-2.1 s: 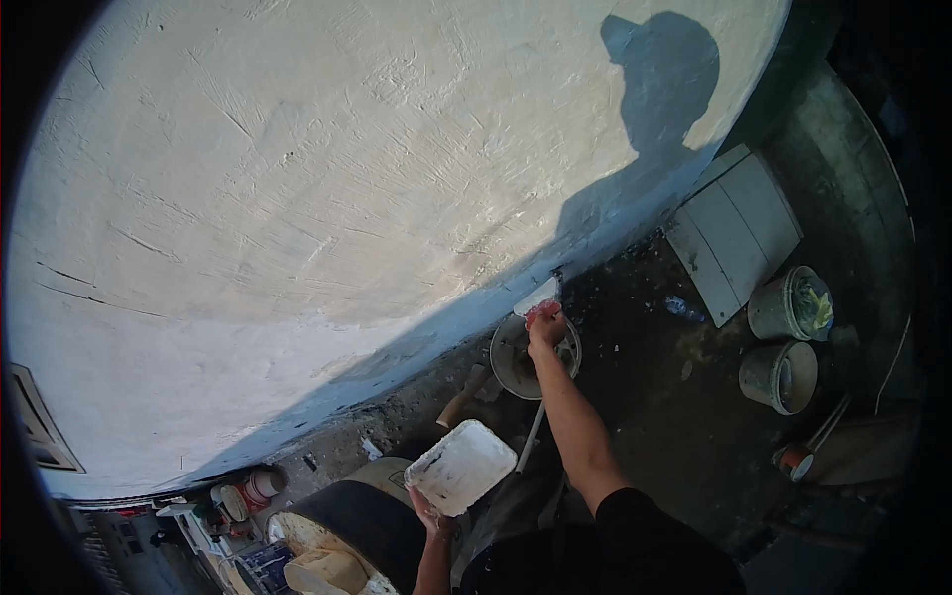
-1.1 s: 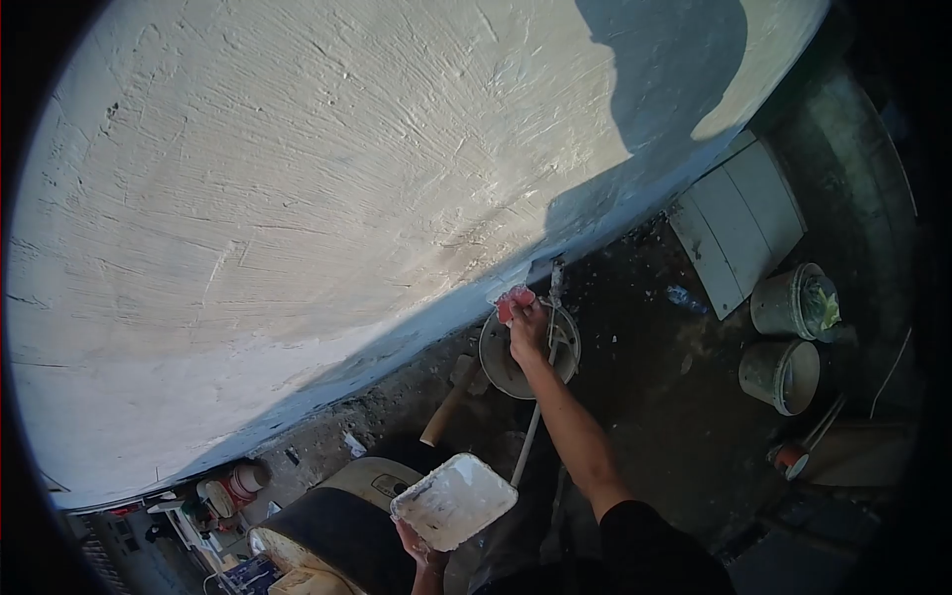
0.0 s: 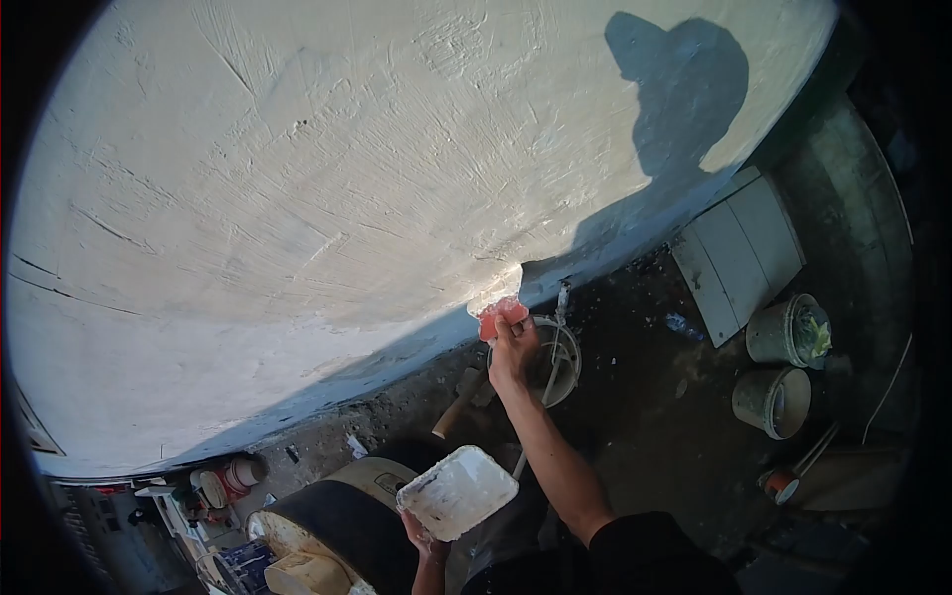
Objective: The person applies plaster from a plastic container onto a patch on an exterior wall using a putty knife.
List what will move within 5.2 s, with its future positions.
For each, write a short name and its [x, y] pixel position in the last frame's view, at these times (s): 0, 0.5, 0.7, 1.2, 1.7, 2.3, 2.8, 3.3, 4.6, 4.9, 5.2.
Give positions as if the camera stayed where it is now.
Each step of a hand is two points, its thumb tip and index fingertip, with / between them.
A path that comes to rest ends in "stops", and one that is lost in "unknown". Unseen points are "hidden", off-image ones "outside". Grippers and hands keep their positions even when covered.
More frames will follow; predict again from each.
red putty knife: [498, 302] [446, 302] [476, 313] [488, 287] [492, 410] [677, 536] [650, 546] [650, 551] [683, 497] [685, 487] [679, 490]
white rectangular plastic plaster container: [457, 491] [443, 507] [436, 506] [433, 503] [459, 470] [624, 471] [679, 492] [657, 480] [647, 460] [648, 469] [641, 460]
left hand: [408, 513]/[416, 486] [403, 549]/[401, 500] [393, 544]/[392, 499] [379, 537]/[393, 495] [394, 491]/[418, 465] [546, 498]/[566, 469] [600, 507]/[626, 476] [582, 501]/[609, 471] [589, 484]/[607, 455] [593, 493]/[612, 463] [586, 491]/[599, 454]
right hand: [499, 317]/[505, 306] [448, 324]/[462, 309] [485, 344]/[499, 330] [479, 302]/[491, 294] [530, 437]/[533, 406] [696, 534]/[696, 525] [683, 535]/[663, 538] [677, 545]/[659, 549] [701, 472]/[691, 458] [698, 470]/[691, 466] [686, 474]/[679, 470]

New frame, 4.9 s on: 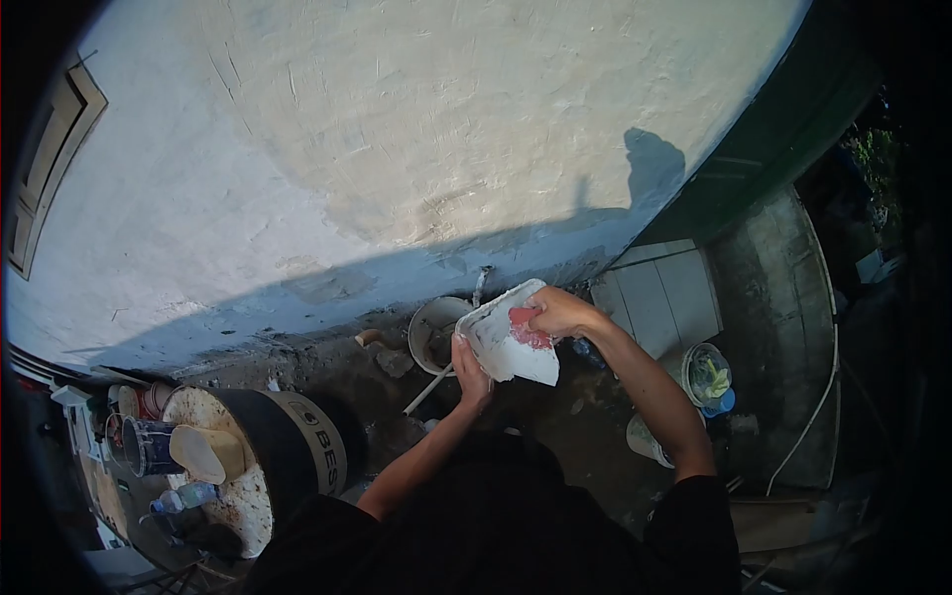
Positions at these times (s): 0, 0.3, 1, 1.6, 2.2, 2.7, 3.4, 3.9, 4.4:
red putty knife: [524, 344] [521, 349] [507, 338] [501, 334] [502, 335] [498, 335] [492, 335] [476, 295] [456, 264]
white rectangular plastic plaster container: [500, 332] [497, 330] [497, 327] [502, 325] [504, 327] [498, 329] [485, 340] [444, 338] [369, 368]
left hand: [459, 336]/[475, 322] [456, 338]/[469, 321] [457, 339]/[470, 324] [457, 336]/[471, 322] [459, 337]/[472, 323] [451, 339]/[466, 324] [439, 345]/[453, 331] [396, 348]/[410, 333] [321, 388]/[338, 370]
right hand: [532, 328]/[528, 328] [525, 334]/[520, 332] [515, 322]/[508, 319] [516, 319]/[510, 311] [519, 320]/[514, 312] [516, 319]/[508, 313] [511, 322]/[505, 312] [498, 286]/[495, 278] [455, 268]/[461, 263]

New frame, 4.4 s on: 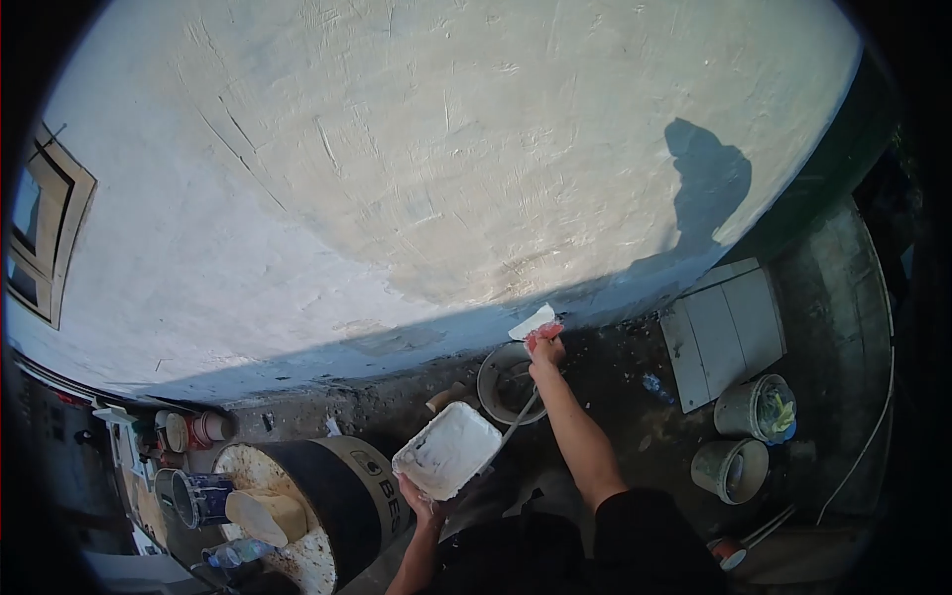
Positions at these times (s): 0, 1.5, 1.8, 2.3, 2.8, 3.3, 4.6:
red putty knife: [537, 327] [554, 271] [518, 257] [536, 327] [513, 302] [518, 284] [594, 273]
white rectangular plastic plaster container: [446, 451] [434, 431] [438, 428] [428, 437] stops
left hand: [395, 474]/[412, 452] [404, 464]/[391, 430] [399, 450]/[397, 425] [390, 461]/[389, 438] [378, 460]/[390, 433] [384, 459]/[395, 432] [385, 464]/[386, 436]
right hand: [537, 333]/[543, 326] [539, 280]/[547, 277] [511, 285]/[519, 281] [531, 335]/[544, 329] [506, 305]/[518, 300] [519, 303]/[531, 296] [583, 298]/[591, 288]

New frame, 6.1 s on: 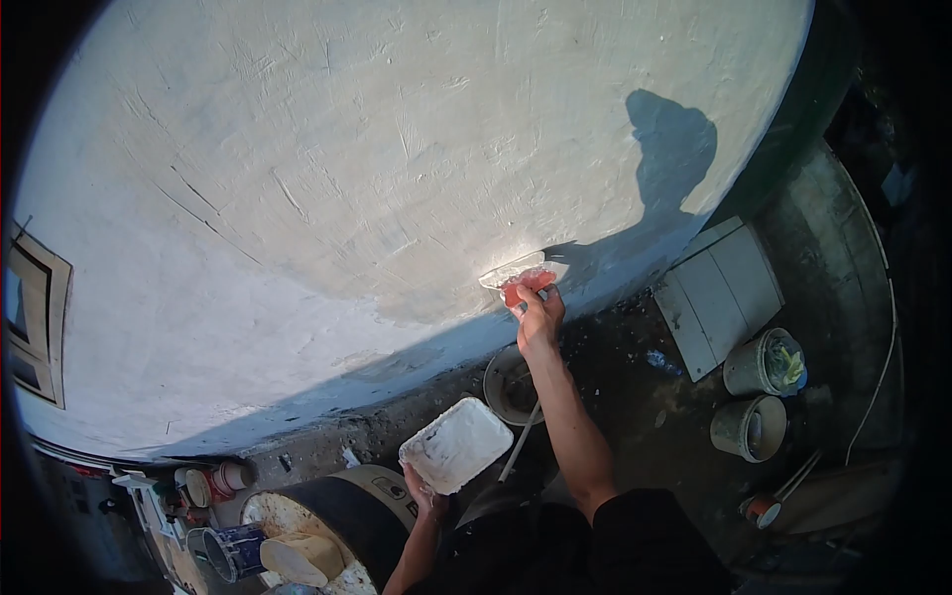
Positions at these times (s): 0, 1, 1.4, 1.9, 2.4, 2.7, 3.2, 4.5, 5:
red putty knife: [522, 278] [592, 430] [602, 460] [636, 443] [654, 448] [665, 451] [665, 455] [643, 454] [651, 461]
white rectangular plastic plaster container: [455, 446] [602, 440] [614, 436] [611, 429] [613, 431] [610, 429] [623, 434] [641, 438] [652, 439]
left hand: [413, 479]/[416, 443] [547, 438]/[568, 421] [556, 441]/[576, 425] [557, 439]/[574, 419] [561, 446]/[574, 423] [564, 447]/[573, 425] [579, 452]/[586, 431] [583, 442]/[601, 424] [592, 438]/[612, 422]
right hand: [521, 286]/[532, 276] [619, 435]/[593, 430] [631, 451]/[608, 461] [652, 441]/[635, 440] [667, 435]/[651, 424] [673, 438]/[666, 427] [675, 440]/[670, 429] [659, 452]/[643, 442] [668, 453]/[654, 451]

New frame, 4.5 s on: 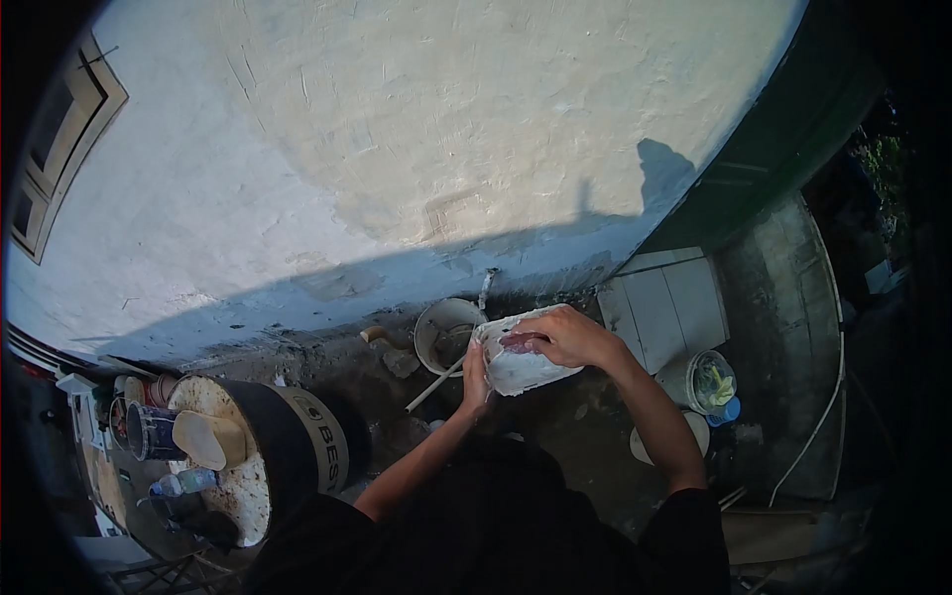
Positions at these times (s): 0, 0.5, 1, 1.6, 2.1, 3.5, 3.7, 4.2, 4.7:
red putty knife: [516, 344] [521, 350] [524, 345] [507, 333] [503, 321] [486, 251] [492, 259] [515, 273] outside
white rectangular plastic plaster container: [528, 356] [538, 358] [533, 350] [511, 338] [503, 326] [448, 286] [416, 279] [414, 277] [426, 288]
left hand: [472, 343]/[493, 334] [481, 338]/[503, 332] [477, 337]/[499, 332] [458, 330]/[481, 322] [447, 317]/[469, 308] [389, 290]/[415, 279] [362, 287]/[392, 274] [354, 285]/[393, 272] [364, 296]/[399, 282]
right hand: [531, 345]/[517, 332] [538, 346]/[526, 342] [531, 339]/[522, 335] [508, 328]/[502, 327] [504, 313]/[493, 308] [489, 239]/[481, 232] [499, 246]/[494, 239] [525, 260]/[517, 253] outside

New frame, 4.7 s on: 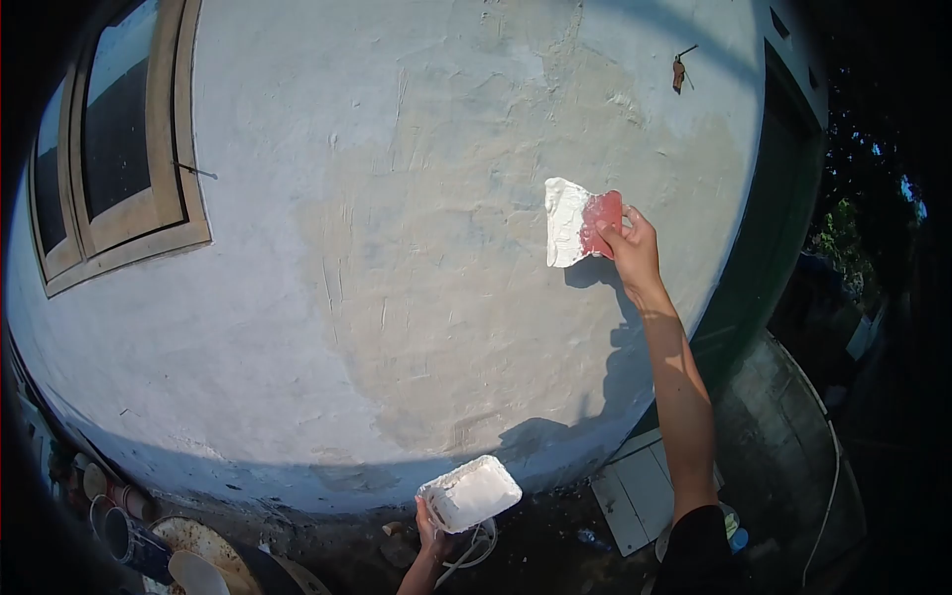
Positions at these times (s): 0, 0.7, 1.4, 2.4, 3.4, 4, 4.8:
red putty knife: [580, 223] [519, 144] [489, 157] [540, 141] [604, 49] [550, 89] [556, 36]
right hand: [602, 224]/[604, 207] [534, 175]/[527, 166] [509, 184]/[502, 175] [577, 156]/[566, 143] [627, 66]/[625, 51] [559, 115]/[553, 114] [596, 51]/[576, 37]

